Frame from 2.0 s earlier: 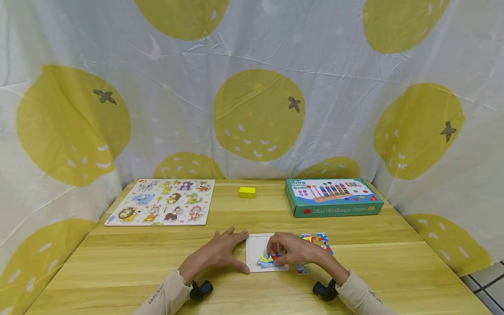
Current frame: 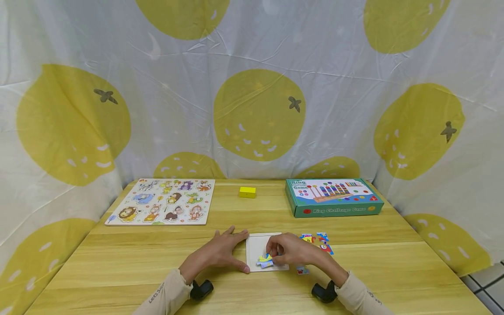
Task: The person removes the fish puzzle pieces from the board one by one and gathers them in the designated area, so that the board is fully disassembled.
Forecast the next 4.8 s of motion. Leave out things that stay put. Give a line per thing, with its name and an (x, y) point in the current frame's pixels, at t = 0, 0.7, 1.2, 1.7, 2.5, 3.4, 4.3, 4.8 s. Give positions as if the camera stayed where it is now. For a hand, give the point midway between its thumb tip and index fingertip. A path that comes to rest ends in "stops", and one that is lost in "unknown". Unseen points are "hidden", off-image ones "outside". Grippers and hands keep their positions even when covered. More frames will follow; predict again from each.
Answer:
yellow and blue puzzle piece: (265, 260) (267, 249) (278, 246) (294, 247) (309, 253) (318, 263) stops
right hand: (265, 260) (266, 246) (277, 243) (294, 243) (310, 251) (320, 264) stops

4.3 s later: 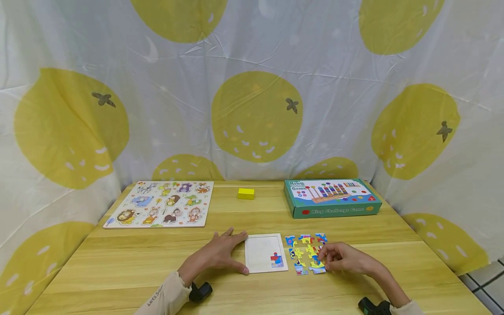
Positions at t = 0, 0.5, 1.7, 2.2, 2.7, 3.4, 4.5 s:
right hand: (318, 266) (318, 266) (294, 251) (270, 255) stops

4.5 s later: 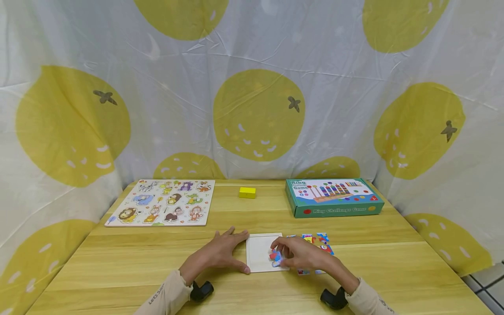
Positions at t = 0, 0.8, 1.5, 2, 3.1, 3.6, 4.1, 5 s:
red and blue puzzle piece: (276, 257) (287, 257) (304, 255) (320, 254) (335, 264) stops
right hand: (270, 258) (280, 258) (298, 255) (314, 253) (332, 265) stops

